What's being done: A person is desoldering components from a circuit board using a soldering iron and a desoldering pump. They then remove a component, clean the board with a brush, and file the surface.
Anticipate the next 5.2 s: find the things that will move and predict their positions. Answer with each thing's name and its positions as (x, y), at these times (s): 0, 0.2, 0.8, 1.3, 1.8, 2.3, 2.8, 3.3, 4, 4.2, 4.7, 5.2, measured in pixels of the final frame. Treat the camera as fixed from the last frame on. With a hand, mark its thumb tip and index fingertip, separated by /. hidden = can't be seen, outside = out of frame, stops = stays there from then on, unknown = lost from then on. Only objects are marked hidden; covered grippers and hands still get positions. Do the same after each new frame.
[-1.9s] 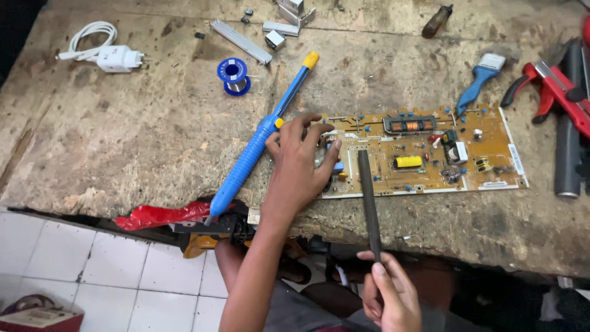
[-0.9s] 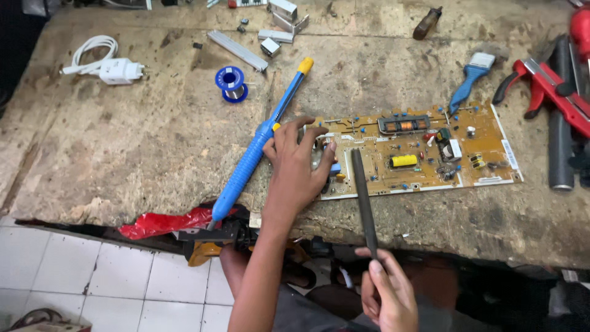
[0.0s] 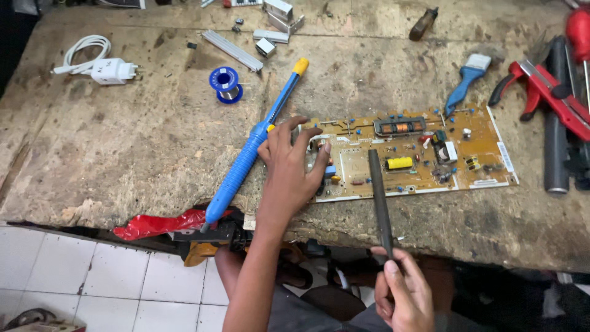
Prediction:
flat metal file: (383, 219) (380, 213) (386, 219) (376, 211) (365, 223) (367, 218) (365, 217) (509, 206) (459, 213) (463, 215) (455, 208) (452, 184)
yellow circuit board with green underside: (406, 154) (406, 154) (406, 154) (406, 154) (406, 154) (406, 154) (406, 154) (406, 154) (398, 159) (398, 158) stops
left hand: (328, 149)/(322, 135) (328, 149)/(322, 135) (327, 150)/(321, 135) (327, 149)/(321, 135) (328, 150)/(322, 135) (327, 149)/(321, 136) (328, 149)/(323, 136) (352, 173)/(343, 149) (349, 169)/(338, 141) (347, 172)/(339, 143) (347, 166)/(336, 140) (339, 163)/(335, 139)
right hand: (388, 263)/(373, 249) (387, 256)/(368, 243) (394, 267)/(374, 253) (378, 254)/(361, 241) (370, 268)/(353, 254) (374, 259)/(357, 246) (370, 260)/(354, 245) (497, 274)/(488, 243) (473, 248)/(478, 231) (472, 250)/(474, 237) (456, 242)/(462, 231) (454, 215)/(457, 204)

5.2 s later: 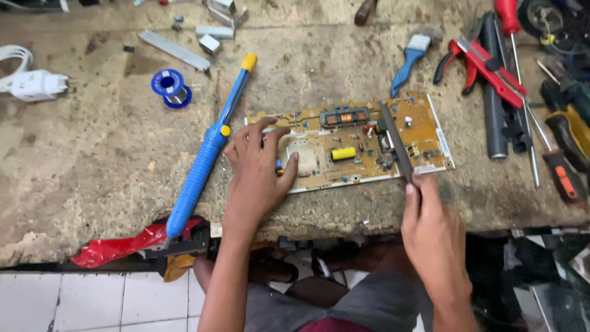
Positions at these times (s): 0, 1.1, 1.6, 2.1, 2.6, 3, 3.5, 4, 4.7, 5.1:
flat metal file: (405, 163) (399, 155) (407, 167) (407, 169) (406, 174) (415, 183) (494, 139) (490, 139) (486, 139) (486, 139)
blue-handled paintbrush: (411, 61) (411, 61) (411, 61) (411, 61) (411, 61) (411, 61) (411, 61) (405, 64) (355, 120) (395, 104)
right hand: (409, 193)/(411, 182) (399, 179)/(396, 170) (406, 193)/(409, 187) (412, 198)/(413, 187) (412, 204)/(414, 192) (426, 214)/(428, 204) (488, 146)/(519, 129) (412, 73)/(406, 59) (354, 117)/(363, 107) (389, 99)/(409, 95)

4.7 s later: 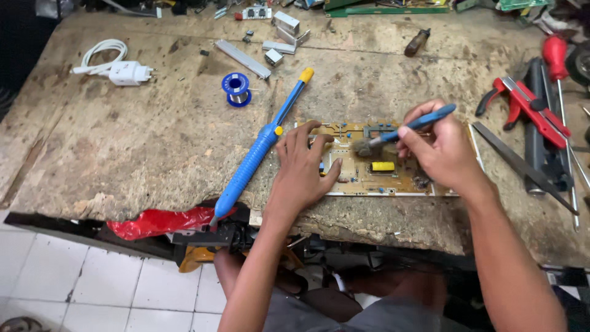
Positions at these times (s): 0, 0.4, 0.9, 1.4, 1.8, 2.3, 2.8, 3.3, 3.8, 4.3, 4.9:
blue-handled paintbrush: (402, 133) (443, 121) (401, 136) (385, 148) (417, 170) (441, 181) (531, 177) (551, 110) (525, 106) (527, 102) (515, 108)
left hand: (339, 163)/(330, 143) (339, 163)/(329, 145) (333, 149)/(330, 140) (335, 149)/(332, 140) (333, 152)/(333, 142) (327, 155)/(336, 143) (327, 154)/(337, 142) (329, 155)/(336, 142) stops
right hand: (401, 130)/(410, 122) (437, 116)/(457, 116) (396, 129)/(407, 129) (378, 142)/(383, 139) (411, 166)/(414, 168) (435, 187)/(442, 184) (531, 168)/(543, 176) (538, 98)/(553, 102) (519, 98)/(521, 99) (513, 93)/(523, 101) (504, 100)/(514, 105)

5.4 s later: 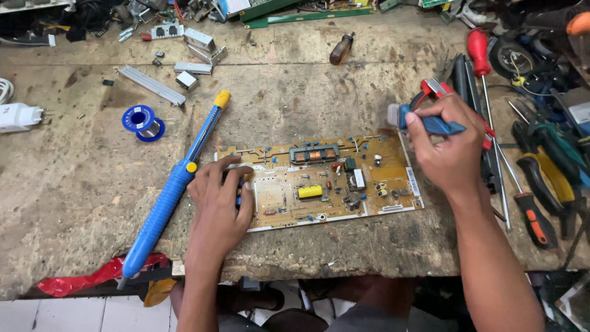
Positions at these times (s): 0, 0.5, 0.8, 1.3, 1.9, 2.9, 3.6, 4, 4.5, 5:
blue-handled paintbrush: (421, 122) (400, 135) (388, 140) (418, 135) (450, 126) (453, 147) (454, 156) (474, 127) (484, 139) (494, 152)
left hand: (246, 188)/(250, 176) (247, 188)/(249, 175) (245, 190)/(249, 176) (246, 189)/(250, 177) (246, 188)/(251, 176) (246, 189)/(251, 177) (248, 187)/(251, 175) (245, 188)/(250, 174) (247, 188)/(249, 170) (247, 187)/(243, 166)
right hand: (411, 113)/(423, 120) (385, 136)/(393, 137) (377, 146)/(385, 143) (404, 130)/(416, 136) (441, 114)/(455, 121) (442, 135)/(456, 141) (442, 142)/(455, 147) (468, 113)/(484, 117) (427, 154)/(435, 132) (413, 201)/(409, 189)

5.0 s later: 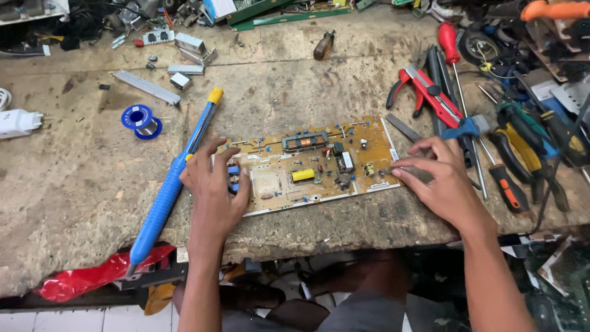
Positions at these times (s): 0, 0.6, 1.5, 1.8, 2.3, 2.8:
yellow circuit board with green underside: (309, 168) (308, 172) (309, 173) (305, 174) (316, 136) (326, 118)
left hand: (244, 172)/(239, 152) (228, 173)/(224, 155) (302, 219)/(308, 221) (303, 189)/(301, 185) (318, 120)/(306, 123) (245, 92)/(219, 74)
right hand: (396, 175)/(392, 164) (397, 174)/(402, 172) (411, 182)/(408, 174) (409, 181)/(409, 180) (441, 127)/(419, 126) (427, 88)/(424, 119)

